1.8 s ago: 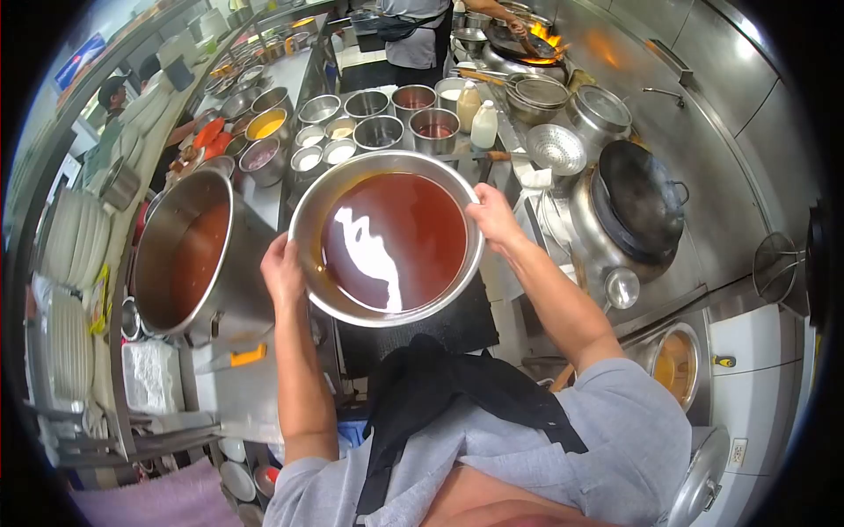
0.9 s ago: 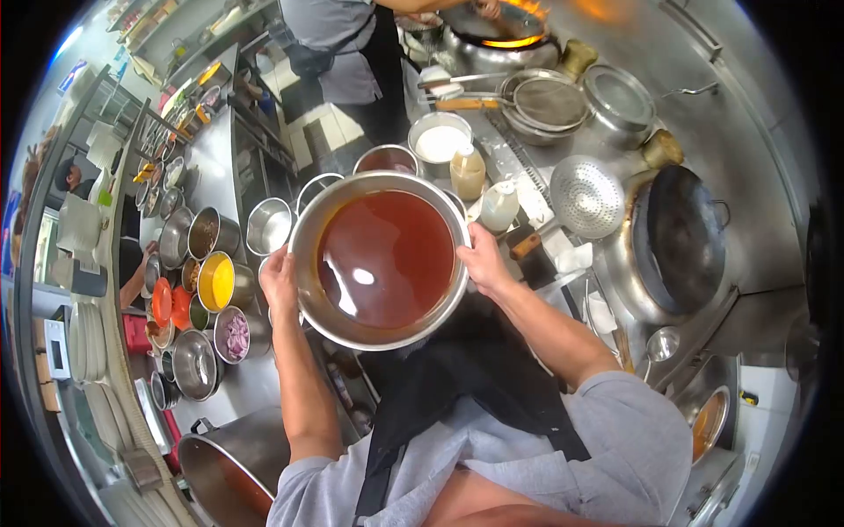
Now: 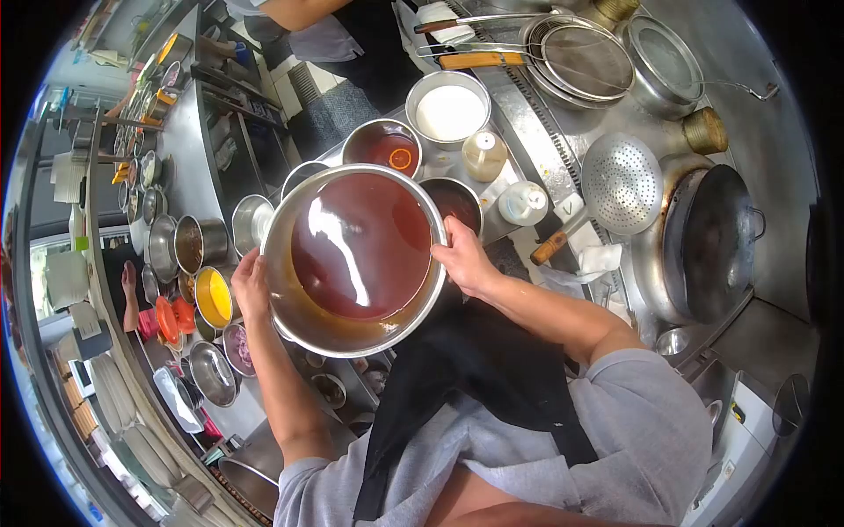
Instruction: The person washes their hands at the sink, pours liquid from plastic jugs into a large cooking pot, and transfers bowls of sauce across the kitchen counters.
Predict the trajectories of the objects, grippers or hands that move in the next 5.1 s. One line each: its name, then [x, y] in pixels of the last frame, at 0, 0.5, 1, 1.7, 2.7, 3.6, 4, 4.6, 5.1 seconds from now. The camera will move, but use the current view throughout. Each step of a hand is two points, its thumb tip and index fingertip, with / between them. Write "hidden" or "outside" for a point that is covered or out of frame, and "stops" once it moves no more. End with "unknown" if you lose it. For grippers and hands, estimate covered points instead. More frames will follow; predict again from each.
large steel mixing bowl: [353, 261] [355, 248] [359, 239] [360, 239] [352, 242] [367, 244] [370, 245] [380, 253] [339, 267]
left hand: [261, 257]/[262, 248] [261, 246]/[264, 237] [260, 240]/[262, 231] [253, 237]/[256, 229] [246, 234]/[249, 227] [257, 252]/[255, 241] [255, 250]/[257, 237] [259, 250]/[260, 235] [241, 244]/[243, 231]
right hand: [434, 251]/[443, 247] [432, 246]/[440, 241] [433, 241]/[441, 238] [433, 239]/[441, 235] [429, 233]/[442, 231] [449, 216]/[459, 212] [456, 208]/[470, 206] [465, 213]/[478, 208] [439, 226]/[449, 223]

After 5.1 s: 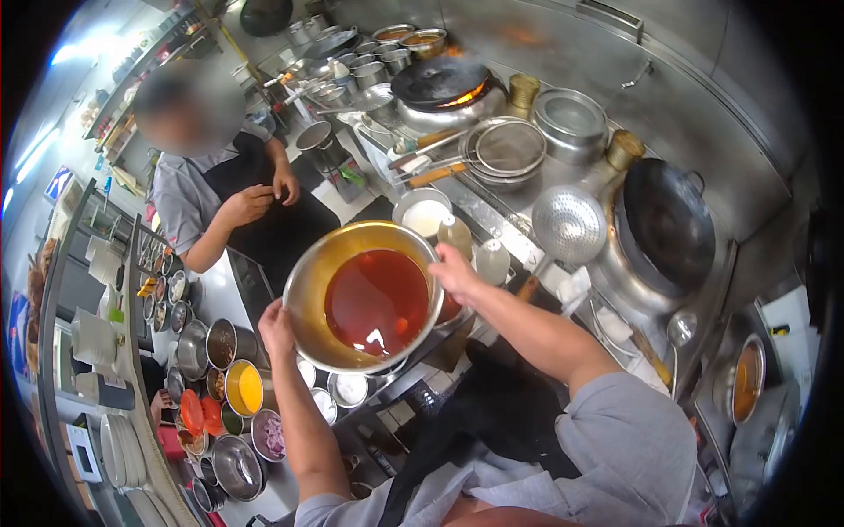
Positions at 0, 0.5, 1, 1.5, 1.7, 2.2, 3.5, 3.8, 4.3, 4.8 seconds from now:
large steel mixing bowl: [363, 296] [340, 284] [345, 243] [356, 137] stops
long steel ladle with wooden handle: [674, 369] [674, 369] [674, 369] [674, 369] [674, 369] [674, 369] [661, 392] [658, 373] [678, 365] [678, 365]
bamboo wok brush: [650, 356] [650, 356] [650, 356] [650, 356] [650, 356] [650, 356] [674, 368] [659, 368] [653, 366] hidden
left hand: [284, 306]/[285, 299] [260, 300]/[273, 290] [266, 275]/[281, 262] [294, 345]/[292, 329] [294, 335]/[291, 314] [592, 358]/[606, 341] [681, 377]/[695, 370] [660, 391]/[669, 397] [680, 386]/[685, 393] [692, 494]/[686, 496]
right hand: [427, 268]/[433, 264] [408, 255]/[410, 251] [408, 217]/[412, 210] [545, 177]/[526, 179] [602, 282]/[594, 284] [639, 471]/[643, 462] [654, 442]/[664, 437] [651, 434]/[664, 422] outside outside

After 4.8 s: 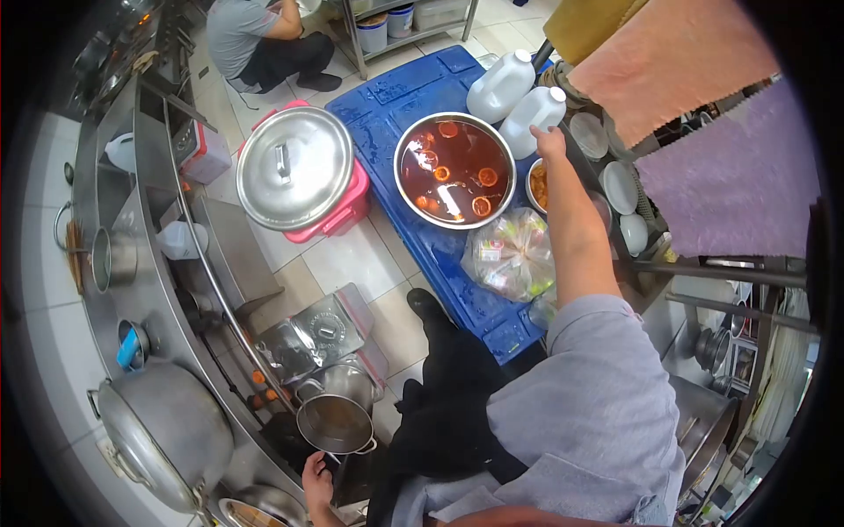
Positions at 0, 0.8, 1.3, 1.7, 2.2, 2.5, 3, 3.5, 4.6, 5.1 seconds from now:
white plastic jug: [533, 121] [450, 203] outside outside outside outside outside outside stops
small white jug cap: [557, 95] [370, 195] outside outside outside outside outside outside outside outside
left hand: [325, 476]/[321, 454] [316, 461]/[303, 443] outside outside outside outside outside outside outside outside
right hand: [531, 127]/[550, 127] [447, 212]/[448, 188] outside outside outside outside outside outside outside outside

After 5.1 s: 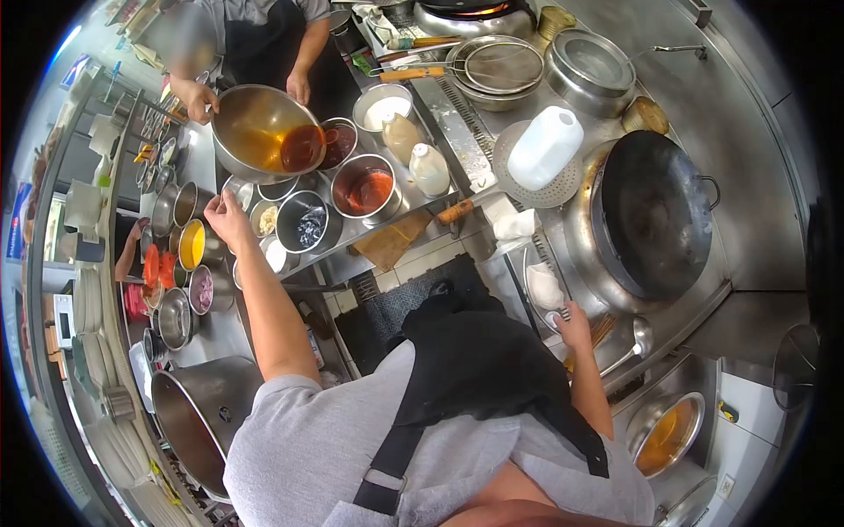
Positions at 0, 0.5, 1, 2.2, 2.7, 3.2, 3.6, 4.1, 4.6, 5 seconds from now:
large steel mixing bowl: [268, 133] [268, 133] [268, 133] [268, 133] [297, 97] [691, 260] [698, 456] outside outside outside
left hand: [227, 189]/[220, 198] [232, 184]/[219, 189] [257, 162]/[241, 162] [221, 175]/[229, 175] [227, 149]/[228, 144] [472, 150]/[479, 161] [666, 425]/[670, 417] outside outside outside
right hand: [555, 319]/[567, 304] [571, 308]/[587, 292] [572, 327]/[586, 312] [589, 342]/[601, 329] [594, 350]/[606, 338] [585, 430]/[598, 423] [527, 498]/[537, 498] outside outside outside

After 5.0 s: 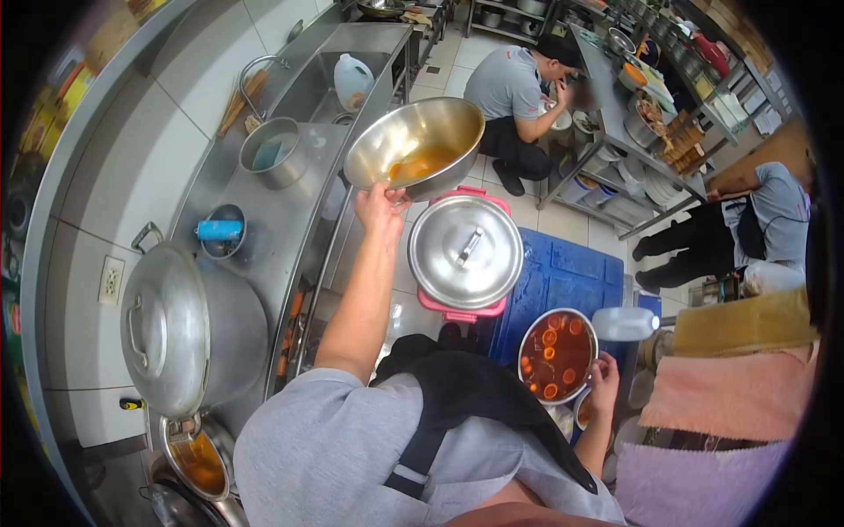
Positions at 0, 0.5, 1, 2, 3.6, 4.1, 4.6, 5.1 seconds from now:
large steel mixing bowl: [415, 148] [354, 83] [325, 101] [328, 108] [328, 108] [328, 108] [328, 108] hidden
plastic jug with orange label: [352, 82] [352, 82] [352, 82] [350, 77] [449, 88] [606, 227] [638, 335] [627, 418]
left hand: [383, 182]/[380, 183] [336, 75]/[336, 77] [309, 87]/[306, 90] [373, 63]/[366, 69] [410, 61]/[406, 59] [621, 170]/[589, 179] [655, 332]/[642, 318] [643, 435]/[642, 420]
right hand: [593, 365]/[598, 353] [592, 318]/[594, 308] [519, 253]/[525, 245] [482, 322]/[491, 326] [550, 393]/[551, 392] [502, 514]/[501, 514] [447, 512]/[448, 512] [424, 513]/[425, 511]

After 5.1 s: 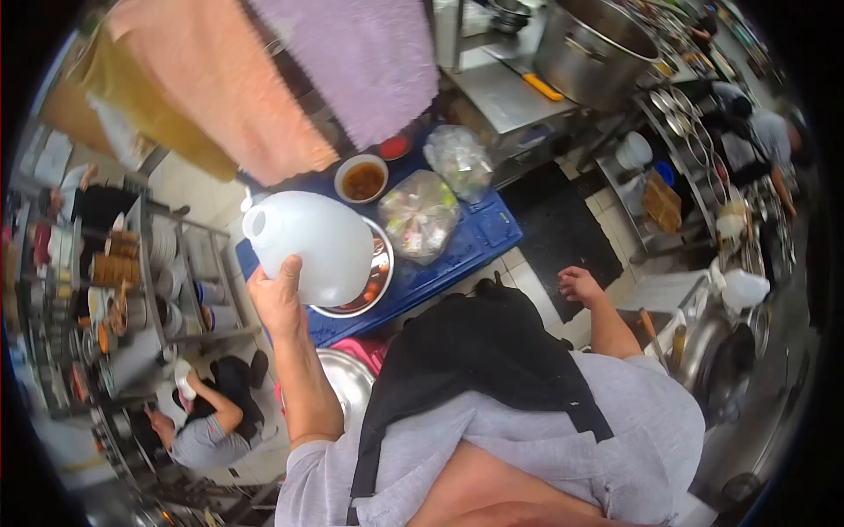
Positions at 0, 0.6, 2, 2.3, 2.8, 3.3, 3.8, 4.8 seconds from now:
plastic jug with orange label: [309, 246] [491, 101] [510, 61] stops
steel bowl of sauce with orange slices: [363, 274] [363, 274] [363, 274] [363, 274] [363, 274] [345, 265] stops
left hand: [294, 256]/[290, 245] [510, 75]/[502, 82] [440, 180]/[437, 186] [381, 294]/[379, 300] [305, 318]/[310, 317] [301, 300]/[311, 303] stops
right hand: [563, 277]/[560, 276] [633, 265]/[628, 262] [592, 235]/[589, 236] [545, 211]/[543, 214] [389, 205]/[387, 204] [357, 213]/[361, 213] [358, 216]/[358, 219] [361, 219]/[363, 216]

